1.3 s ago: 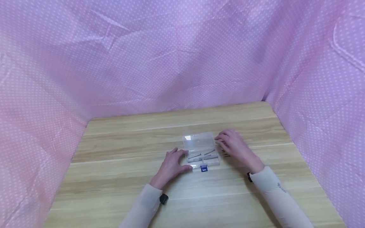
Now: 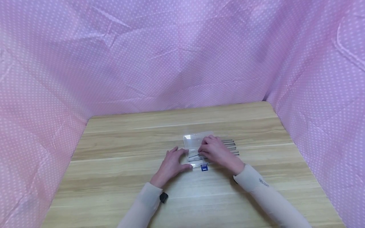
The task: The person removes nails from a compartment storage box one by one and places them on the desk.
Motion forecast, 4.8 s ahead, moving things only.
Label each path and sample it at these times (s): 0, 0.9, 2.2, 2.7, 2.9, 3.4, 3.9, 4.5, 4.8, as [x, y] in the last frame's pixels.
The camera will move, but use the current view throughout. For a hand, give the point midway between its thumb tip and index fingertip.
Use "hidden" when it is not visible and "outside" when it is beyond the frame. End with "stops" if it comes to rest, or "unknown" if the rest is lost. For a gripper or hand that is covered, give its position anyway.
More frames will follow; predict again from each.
dark metal nail: [195, 156] [194, 156] [196, 156] [196, 154] [197, 151] [201, 147] [206, 148] [208, 145] [211, 144]
right hand: [198, 155] [196, 156] [199, 155] [200, 152] [201, 151] [203, 147] [209, 148] [212, 145] [213, 143]

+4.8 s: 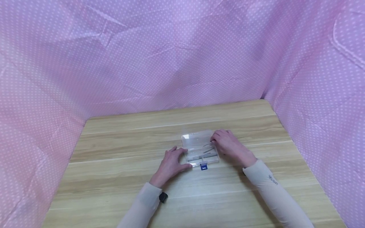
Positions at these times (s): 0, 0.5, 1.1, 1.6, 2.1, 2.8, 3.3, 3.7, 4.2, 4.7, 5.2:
dark metal nail: [209, 143] [213, 139] [218, 135] [223, 134] stops
right hand: [211, 143] [215, 139] [221, 135] [226, 134] [227, 134] [227, 135] [227, 135] [227, 135] [225, 132] [223, 135] [219, 140]

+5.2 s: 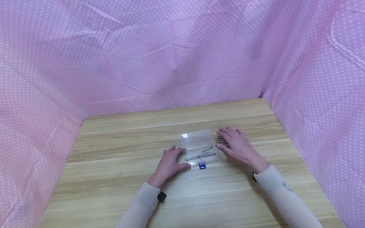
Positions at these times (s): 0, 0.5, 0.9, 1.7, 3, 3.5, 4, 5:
right hand: [217, 140] [211, 145] [208, 148] [206, 151] [209, 151] stops

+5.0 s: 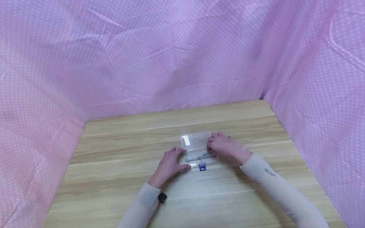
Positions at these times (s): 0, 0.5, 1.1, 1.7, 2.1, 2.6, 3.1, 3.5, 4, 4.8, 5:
left hand: [186, 160] [185, 160] [184, 160] [181, 160] [180, 160] [183, 154] [195, 155] [198, 154] stops

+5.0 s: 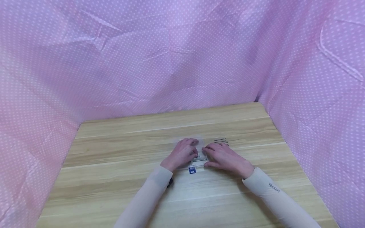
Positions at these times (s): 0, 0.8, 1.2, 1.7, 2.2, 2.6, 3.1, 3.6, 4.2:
dark metal nail: [197, 157] [195, 150] [192, 150] [185, 150] [176, 154] [169, 156] [161, 157] stops
left hand: [196, 156] [195, 153] [192, 152] [185, 153] [176, 156] [169, 158] [161, 160] stops

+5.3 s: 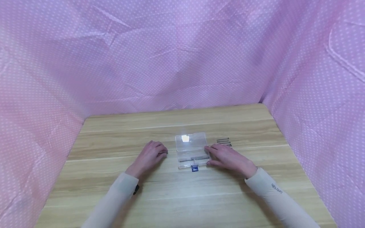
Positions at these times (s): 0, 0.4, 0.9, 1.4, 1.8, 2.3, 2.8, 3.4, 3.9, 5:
left hand: [165, 155] [174, 154] [184, 154] [192, 154] [194, 154] [194, 155] [194, 155] [194, 155] [195, 156] [192, 154]

